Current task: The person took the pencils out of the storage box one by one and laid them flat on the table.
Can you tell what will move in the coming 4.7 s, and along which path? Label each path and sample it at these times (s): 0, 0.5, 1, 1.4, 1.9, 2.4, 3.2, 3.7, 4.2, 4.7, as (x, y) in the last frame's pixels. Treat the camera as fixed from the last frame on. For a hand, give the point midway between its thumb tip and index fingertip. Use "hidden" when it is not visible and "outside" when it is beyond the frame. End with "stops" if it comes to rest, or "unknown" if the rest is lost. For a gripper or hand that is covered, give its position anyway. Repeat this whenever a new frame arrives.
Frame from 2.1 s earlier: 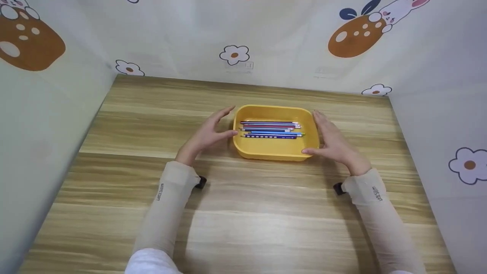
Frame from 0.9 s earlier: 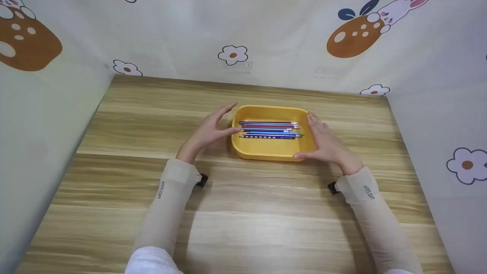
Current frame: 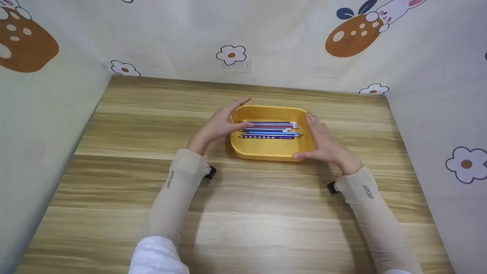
purple pencil with pink spots: (266, 137) (266, 137) (266, 137) (266, 137) (266, 137) (266, 139) (274, 128) (273, 118) (262, 111) (244, 108)
left hand: (249, 113) (257, 115) (261, 124) (259, 136) (253, 140) (252, 137) (257, 134) (254, 128) (243, 123) (226, 121)

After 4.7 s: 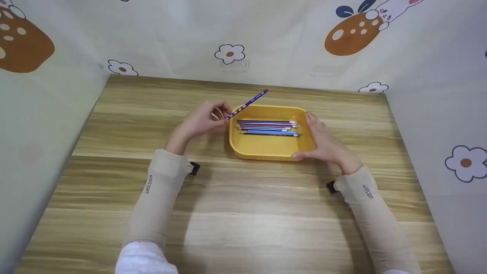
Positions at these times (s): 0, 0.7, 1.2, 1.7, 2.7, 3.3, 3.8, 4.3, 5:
purple pencil with pink spots: (243, 107) (217, 105) (206, 109) (199, 117) (193, 127) stops
left hand: (225, 121) (203, 120) (191, 122) (184, 126) (179, 130) (178, 128) (178, 128) (186, 128) (198, 122)

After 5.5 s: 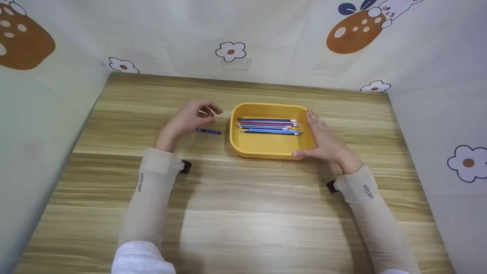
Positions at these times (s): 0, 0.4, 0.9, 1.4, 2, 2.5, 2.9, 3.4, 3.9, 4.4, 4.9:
left hand: (215, 119) (227, 120) (241, 125) (251, 128) (253, 135) (250, 130) (249, 132) (254, 136) (255, 130) (253, 127) (249, 125)

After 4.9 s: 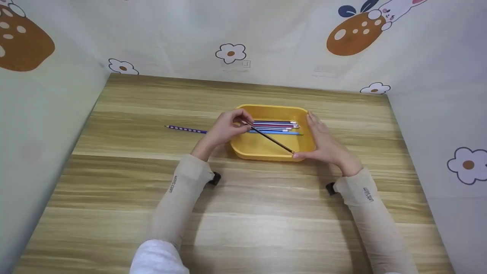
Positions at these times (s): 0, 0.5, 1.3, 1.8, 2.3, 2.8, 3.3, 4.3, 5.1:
dark striped pencil with eraser: (268, 137) (260, 131) (236, 121) (218, 117) (204, 115) (193, 114) (192, 117) (194, 120) (194, 122)
left hand: (249, 127) (237, 121) (208, 117) (188, 114) (174, 114) (165, 114) (167, 115) (170, 119) (170, 121)

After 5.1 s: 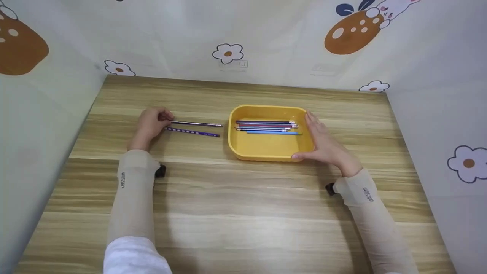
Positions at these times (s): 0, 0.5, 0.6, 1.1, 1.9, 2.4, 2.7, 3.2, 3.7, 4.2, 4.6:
left hand: (168, 122) (166, 121) (165, 120) (168, 117) (178, 110) (187, 107) (192, 108) (200, 112) (210, 116) (218, 120) (229, 123)

